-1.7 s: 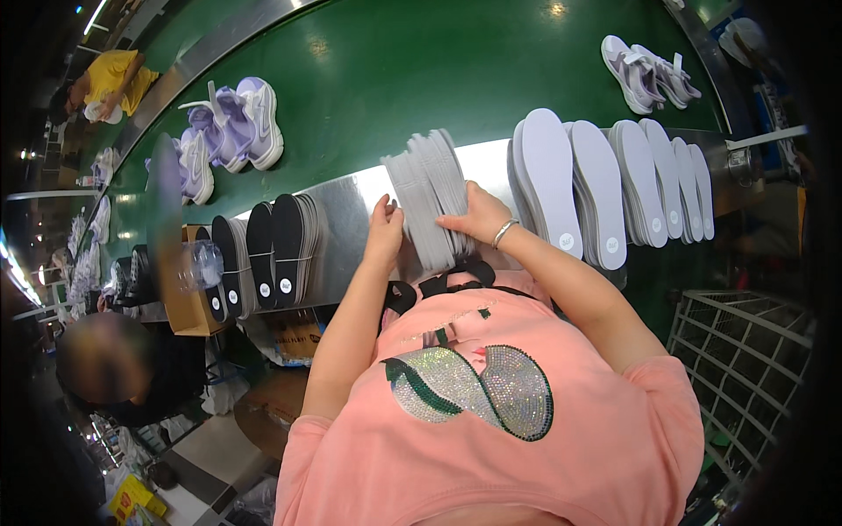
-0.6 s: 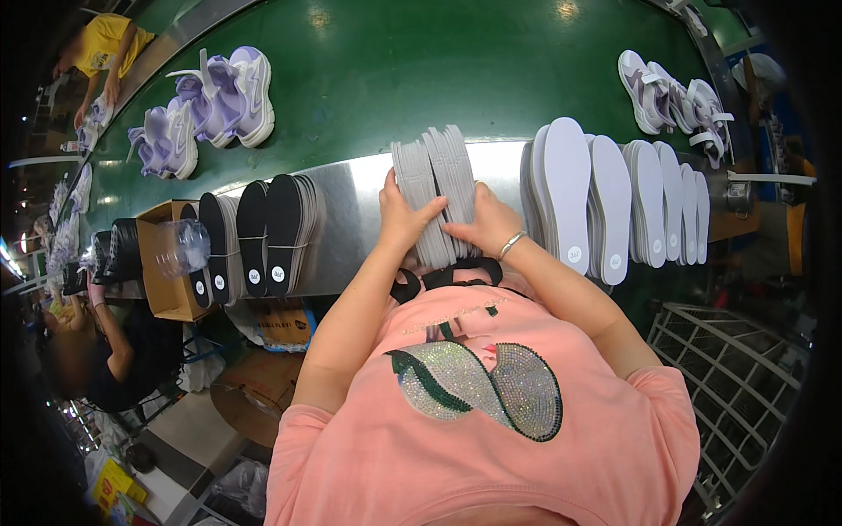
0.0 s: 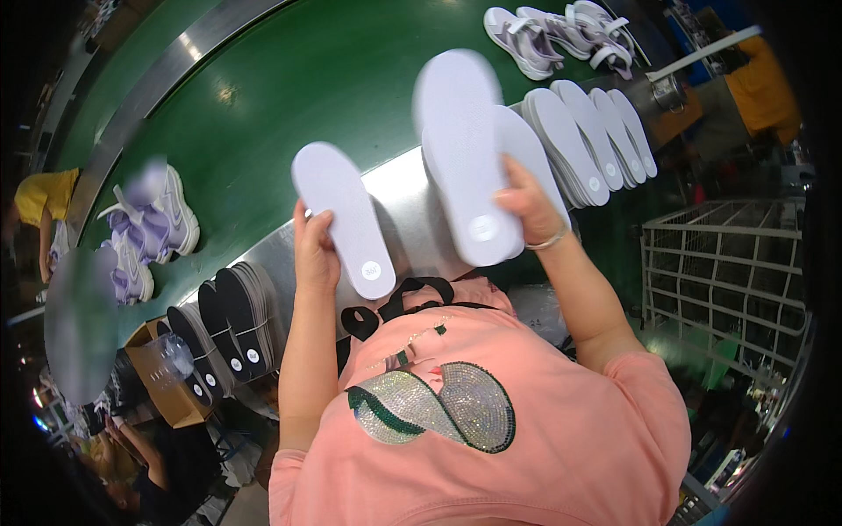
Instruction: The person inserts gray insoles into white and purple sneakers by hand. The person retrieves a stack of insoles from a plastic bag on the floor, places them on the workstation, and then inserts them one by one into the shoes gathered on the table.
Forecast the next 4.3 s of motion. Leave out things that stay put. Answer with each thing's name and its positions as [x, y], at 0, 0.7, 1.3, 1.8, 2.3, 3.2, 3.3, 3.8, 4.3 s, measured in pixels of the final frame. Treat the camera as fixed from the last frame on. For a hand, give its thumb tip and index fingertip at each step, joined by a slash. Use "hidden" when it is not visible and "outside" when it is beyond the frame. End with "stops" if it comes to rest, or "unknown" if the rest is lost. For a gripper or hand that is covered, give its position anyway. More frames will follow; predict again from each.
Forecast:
stack of gray insoles: [345, 217] [530, 181] [473, 160] [479, 156] stops
stack of gray insoles: [466, 158] [574, 202] [531, 175] stops
thin rubber band: hidden hidden [567, 241] [548, 222] [341, 272] hidden hidden hidden hidden
white and purple sneaker: [521, 43] [521, 43] [521, 43] [521, 43] [521, 43] [521, 50] [529, 52] [339, 77] [319, 239]
white and purple sneaker: [555, 32] [555, 32] [555, 32] [555, 32] [555, 32] [541, 37] [543, 39] [375, 36] [350, 202]
left hand: [328, 214]/[315, 192] [532, 154]/[505, 136] [476, 144]/[441, 128] [522, 198]/[537, 222] [441, 183]/[499, 80] [387, 246]/[347, 218] [386, 240]/[348, 213] [351, 172]/[319, 170] [351, 242]/[301, 218]
right hand: [497, 197]/[475, 157] [599, 243]/[571, 204] [575, 250]/[557, 254] [572, 238]/[521, 209] [345, 283]/[349, 291] [557, 62]/[558, 44] [559, 67]/[559, 47] [407, 73]/[418, 51] [385, 253]/[394, 228]

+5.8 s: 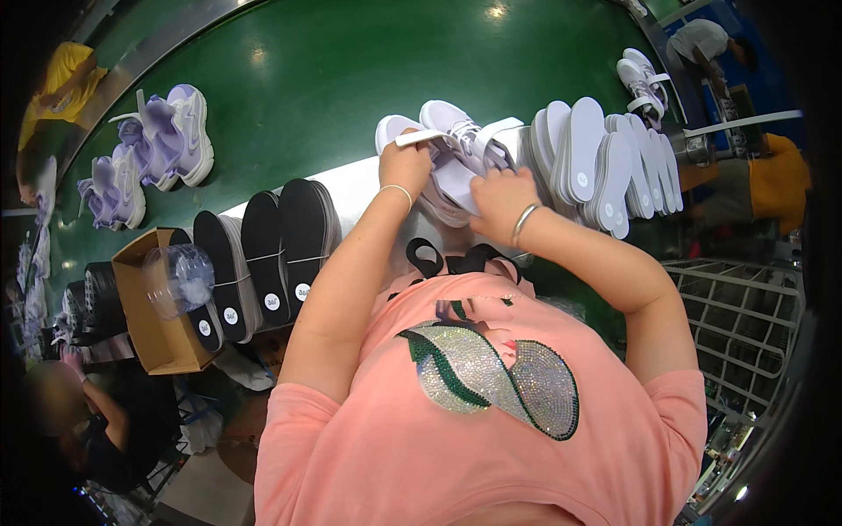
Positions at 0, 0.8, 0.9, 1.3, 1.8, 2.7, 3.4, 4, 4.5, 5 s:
white and purple sneaker: [424, 174] [424, 174] [423, 174] [427, 173] [414, 175] [396, 163] stops
white and purple sneaker: [466, 139] [466, 139] [466, 139] [466, 139] [466, 139] [466, 139] [483, 168] [484, 189] [481, 179] [476, 181]
gray insole: [457, 181] [450, 182] [449, 182] [446, 182] [436, 185] [408, 193] stops
gray insole: hidden hidden hidden hidden hidden [616, 166] [615, 203] [517, 223] [506, 189] hidden
left hand: [423, 135]/[422, 139] [423, 135]/[423, 139] [422, 135]/[421, 139] [423, 133]/[422, 138] [406, 133]/[411, 137] [138, 284]/[114, 290] [482, 143]/[465, 133] [493, 158]/[481, 159] [481, 156]/[471, 156] [483, 154]/[474, 154]
right hand: [480, 213]/[488, 196] [448, 195]/[451, 191] [450, 188]/[451, 185] [462, 215]/[466, 211] [439, 156]/[435, 166] [600, 175]/[621, 183] [613, 181]/[603, 193] [502, 222]/[505, 209] [527, 218]/[534, 208] [485, 204]/[494, 204]

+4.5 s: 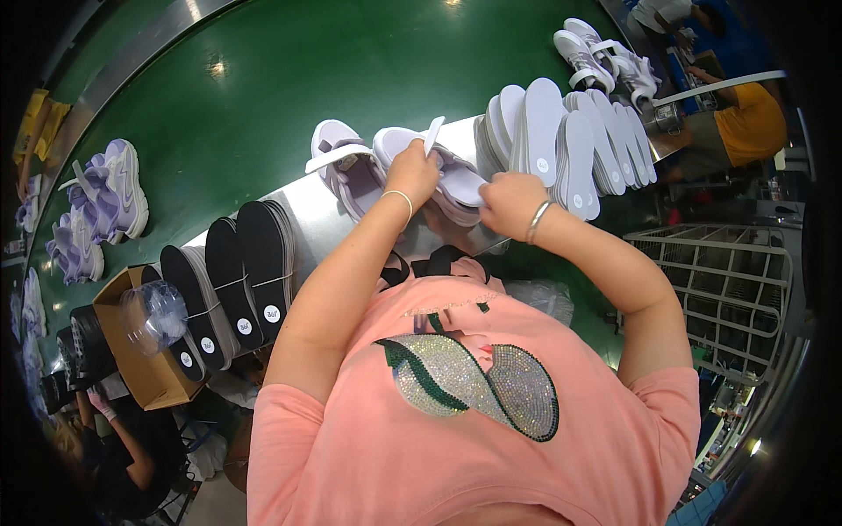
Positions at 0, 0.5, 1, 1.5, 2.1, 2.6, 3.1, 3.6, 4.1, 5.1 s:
white and purple sneaker: [347, 168] [347, 168] [347, 168] [347, 168] [347, 168] [347, 168] [272, 125] [209, 111] stops
white and purple sneaker: [437, 178] [432, 180] [435, 182] [438, 183] [421, 167] [398, 174] [333, 130] [251, 91] stops
white and purple sneaker: [581, 60] [581, 60] [581, 60] [581, 60] [581, 60] [581, 60] [581, 60] [581, 60] [564, 34] [385, 178]
white and purple sneaker: [595, 46] [595, 46] [595, 46] [595, 46] [595, 46] [595, 46] [595, 46] [595, 46] [578, 30] [426, 150]
gray insole: [463, 185] hidden hidden hidden hidden [412, 198] hidden hidden hidden hidden
left hand: [435, 154]/[425, 155] [436, 152]/[428, 152] [435, 153]/[425, 154] [444, 154]/[437, 159] [447, 180]/[438, 156] [160, 269]/[135, 267] [302, 145]/[274, 97] [325, 182]/[303, 160] [329, 187]/[313, 175] [406, 205]/[400, 177]
right hand: [487, 212]/[495, 201] [444, 202]/[455, 201] [462, 212]/[470, 210] [446, 171]/[442, 183] [473, 183]/[462, 189] [430, 218]/[439, 199] [543, 102]/[536, 94] [591, 86]/[586, 74] [578, 67]/[580, 63] [426, 212]/[436, 205]

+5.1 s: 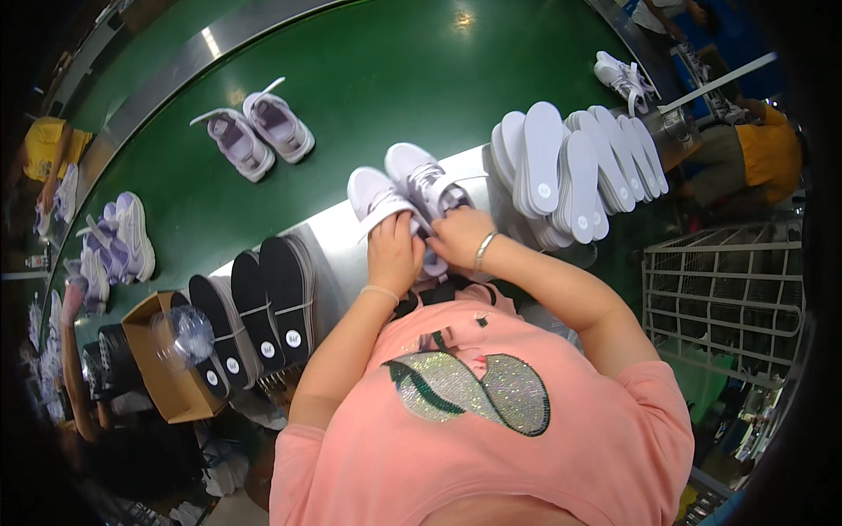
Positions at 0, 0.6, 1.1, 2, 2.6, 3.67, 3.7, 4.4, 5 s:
white and purple sneaker: [388, 214] [407, 232] [381, 226] [389, 221] [381, 236] [405, 228] [406, 227] [402, 228] [389, 235]
gray insole: hidden [545, 148] [425, 239] [425, 227] [431, 241] hidden hidden hidden hidden
left hand: [415, 237]/[408, 210] [395, 193]/[399, 194] [380, 192]/[385, 195] [397, 190]/[398, 188] [404, 206]/[402, 201] [395, 202]/[397, 195] [394, 202]/[396, 195] [400, 208]/[401, 201] [384, 216]/[386, 202]
right hand: [434, 243]/[444, 235] [527, 152]/[558, 147] [479, 256]/[476, 248] [437, 233]/[444, 228] [459, 254]/[465, 231] [434, 236]/[430, 232] [435, 236]/[432, 232] [436, 239]/[424, 236] [439, 271]/[438, 260]

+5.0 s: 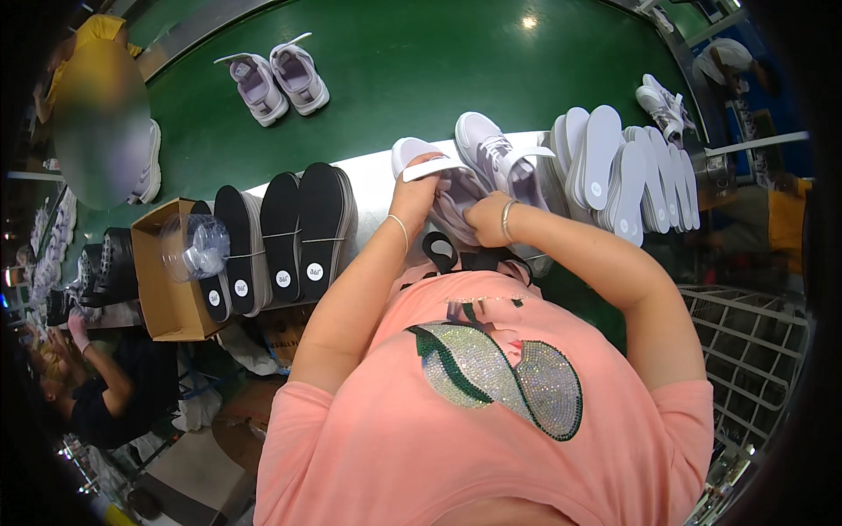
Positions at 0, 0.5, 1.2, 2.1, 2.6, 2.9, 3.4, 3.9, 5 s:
white and purple sneaker: [439, 189] [438, 184] [425, 167] stops
white and purple sneaker: [500, 160] [500, 160] [500, 160] [510, 181] [500, 192] [494, 184] [494, 190] [495, 195] [499, 199]
gray insole: hidden hidden [640, 192] [597, 233] [555, 240] [512, 207] [512, 205] hidden hidden
left hand: [442, 168]/[445, 156] [428, 159]/[428, 146] [223, 191]/[221, 181] [515, 159]/[496, 149] [505, 172]/[496, 161] [500, 173]/[489, 166] [502, 174]/[492, 165] [501, 170]/[491, 168] [504, 174]/[498, 180]
right hand: [480, 237]/[480, 227] [460, 182]/[457, 196] [636, 184]/[645, 178] [597, 218]/[591, 233] [546, 224]/[548, 233] [517, 227]/[523, 210] [524, 233]/[524, 230] [506, 226]/[512, 225] [502, 207]/[495, 210]

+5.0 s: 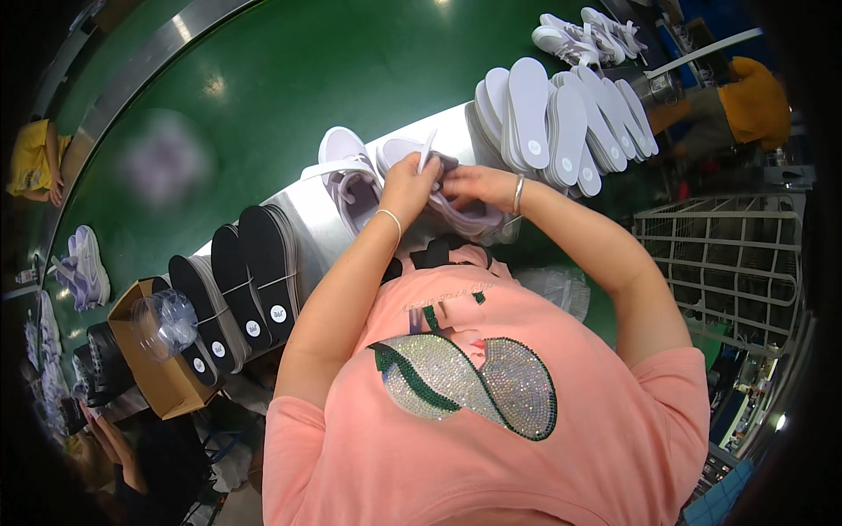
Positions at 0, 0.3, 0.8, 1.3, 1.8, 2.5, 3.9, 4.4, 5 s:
white and purple sneaker: hidden hidden hidden [335, 191] [262, 133] [246, 144] stops
white and purple sneaker: hidden hidden hidden [391, 164] [296, 111] [279, 112] stops
white and purple sneaker: [351, 178] [351, 178] [351, 178] [340, 188] [267, 124] [246, 144] stops
white and purple sneaker: [437, 187] [426, 180] [429, 181] [395, 161] [301, 106] [279, 112] stops
white and purple sneaker: [563, 46] [563, 46] [563, 46] [563, 46] [553, 48] [516, 14] [463, 2] [384, 174] [388, 175]
white and purple sneaker: [571, 33] [571, 33] [571, 33] [571, 33] [565, 28] [541, 21] [500, 5] [423, 136] [431, 144]
gray insole: hidden hidden [454, 198] [404, 183] hidden hidden hidden hidden hidden
left hand: [434, 160]/[432, 168] [425, 152]/[424, 160] [306, 195]/[303, 186] [357, 215]/[303, 184] [289, 128]/[254, 105] [351, 204]/[326, 189] [361, 183]/[341, 177] [414, 190]/[361, 157] [384, 139]/[382, 140]
right hand: [441, 195]/[437, 198] [442, 171]/[441, 183] [490, 205]/[488, 184] [451, 214]/[435, 181] [595, 71]/[589, 55] [546, 34]/[548, 31] [494, 18]/[496, 13] [439, 214]/[437, 197] [429, 220]/[437, 197]

